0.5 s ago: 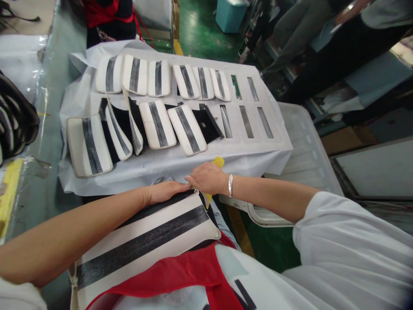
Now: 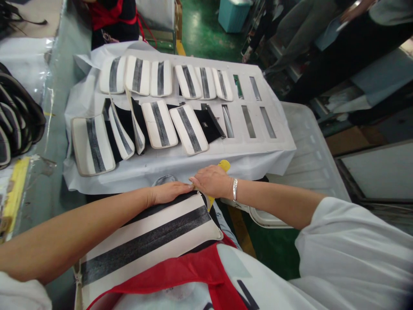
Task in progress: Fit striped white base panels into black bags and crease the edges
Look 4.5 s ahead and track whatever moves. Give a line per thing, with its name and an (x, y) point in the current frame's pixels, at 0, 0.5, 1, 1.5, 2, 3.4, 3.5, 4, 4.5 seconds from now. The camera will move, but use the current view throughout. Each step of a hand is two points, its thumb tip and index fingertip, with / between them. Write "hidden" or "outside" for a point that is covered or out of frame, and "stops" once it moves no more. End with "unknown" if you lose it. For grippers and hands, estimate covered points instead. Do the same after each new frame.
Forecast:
black bag with striped white base panel: (148, 241) (153, 240) (157, 235) (154, 237) (150, 239) (146, 247) (146, 245) (145, 242) (150, 240)
yellow plastic creasing tool: (216, 183) (220, 186) (222, 200) (222, 207) (222, 215) (235, 242) (235, 243) (229, 239) (233, 244)
left hand: (197, 188)/(195, 195) (203, 192)/(202, 200) (207, 193)/(208, 192) (209, 195)/(207, 193) (205, 203)/(195, 193) (204, 244)/(205, 212) (204, 244)/(205, 213) (198, 244)/(204, 212) (236, 238)/(229, 210)
right hand: (190, 180)/(198, 182) (195, 182)/(202, 185) (201, 186)/(208, 192) (203, 188)/(211, 196) (205, 195)/(213, 202) (229, 242)/(222, 238) (229, 242)/(223, 239) (221, 236)/(220, 240) (218, 234)/(221, 238)

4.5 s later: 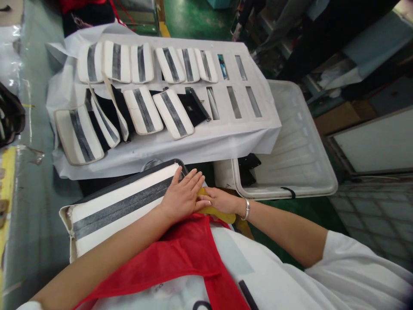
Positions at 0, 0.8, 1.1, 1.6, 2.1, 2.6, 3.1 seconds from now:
black bag with striped white base panel: (132, 203) (132, 203) (133, 201) (133, 200) (132, 196) (131, 193) (131, 201)
yellow plastic creasing tool: (210, 206) (208, 199) (207, 196) (206, 201) (201, 200) (203, 197) (206, 207)
left hand: (210, 200)/(207, 179) (188, 197)/(194, 176) (187, 196)/(191, 177) (201, 212)/(197, 176) (198, 211)/(202, 176) (200, 207)/(200, 173) (207, 182)/(204, 166)
right hand: (196, 198)/(200, 203) (198, 195)/(201, 202) (197, 194)/(201, 199) (198, 194)/(199, 200) (197, 194)/(196, 198) (197, 190)/(198, 195) (194, 192)/(197, 197)

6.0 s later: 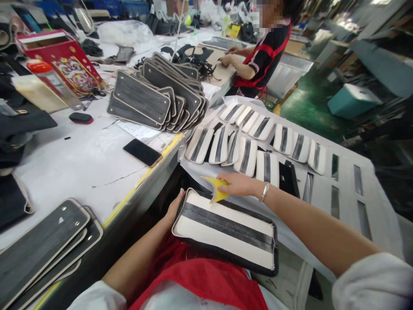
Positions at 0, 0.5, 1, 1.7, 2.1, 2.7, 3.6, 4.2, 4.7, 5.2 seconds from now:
black bag with striped white base panel: (226, 227) hidden hidden (228, 225) (227, 225) (228, 220) (227, 228) (218, 247) (218, 244) (216, 243)
yellow plastic creasing tool: (219, 189) (198, 182) (197, 183) (198, 185) (200, 189) (208, 197) (218, 203) (195, 226) (196, 218) (196, 220)
right hand: (218, 188)/(219, 185) (182, 180)/(190, 180) (182, 187)/(189, 183) (183, 187)/(190, 185) (184, 187)/(191, 189) (192, 187)/(200, 192) (205, 191)/(215, 197) (189, 228)/(193, 228) (190, 222)/(196, 217) (190, 221)/(197, 217)

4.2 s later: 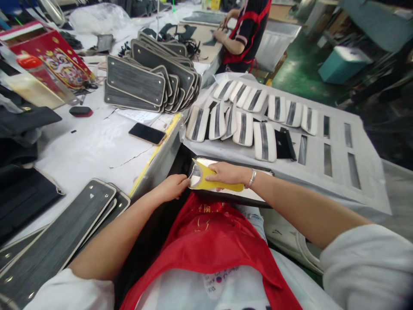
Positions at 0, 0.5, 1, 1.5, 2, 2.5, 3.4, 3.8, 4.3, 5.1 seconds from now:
black bag with striped white base panel: (231, 191) (231, 187) (229, 187) (230, 181) (231, 181) (233, 175) (241, 169) (241, 168) (242, 173) (234, 179)
yellow plastic creasing tool: (210, 178) (209, 175) (209, 176) (228, 184) (178, 208) (180, 200) (193, 192) (194, 194) (190, 197) (215, 192)
left hand: (192, 181)/(185, 188) (192, 179)/(187, 185) (196, 172)/(187, 180) (199, 171)/(190, 176) (179, 161)/(193, 161) (187, 166)/(192, 160) (195, 163)/(196, 159) (197, 165)/(196, 158) (211, 176)/(211, 157) (186, 160)/(189, 157)
right hand: (205, 179)/(208, 180) (205, 177)/(209, 175) (205, 177)/(209, 175) (217, 181)/(218, 183) (182, 200)/(181, 202) (185, 194)/(182, 197) (195, 187)/(193, 197) (195, 189)/(194, 200) (191, 193)/(191, 198) (218, 186)/(214, 183)

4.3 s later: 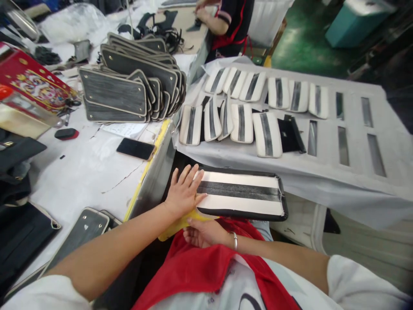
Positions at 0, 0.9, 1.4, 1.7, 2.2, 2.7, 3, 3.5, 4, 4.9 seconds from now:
black bag with striped white base panel: (237, 191) (228, 201) (224, 198) (221, 194) (219, 191) (222, 191) (227, 196) (240, 205) (233, 196) (244, 192)
yellow plastic creasing tool: (184, 222) (207, 220) (194, 152) (199, 148) (206, 143) (197, 154) (187, 158) (206, 213) (328, 158) (308, 149)
left hand: (205, 193)/(203, 172) (175, 180)/(180, 172) (186, 184)/(188, 171) (185, 184)/(188, 173) (184, 167)/(194, 167) (194, 172)/(198, 171) (194, 176)/(195, 178) unknown
right hand: (185, 217)/(185, 222) (209, 216)/(206, 207) (184, 158)/(187, 146) unknown

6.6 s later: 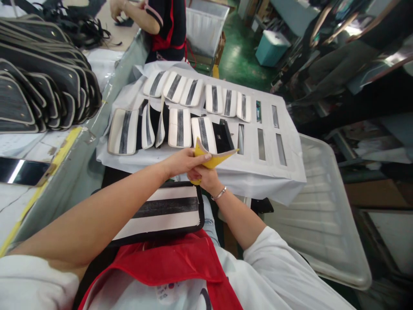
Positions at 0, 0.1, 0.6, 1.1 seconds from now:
yellow plastic creasing tool: (206, 161) (204, 159) (203, 158) (194, 162)
left hand: (215, 159)/(208, 168) (208, 155)/(205, 165) (209, 151)/(207, 158) (196, 161)/(199, 167)
right hand: (190, 166)/(197, 172) (187, 164)/(197, 171) (190, 162)/(201, 168) (182, 172)/(192, 177)

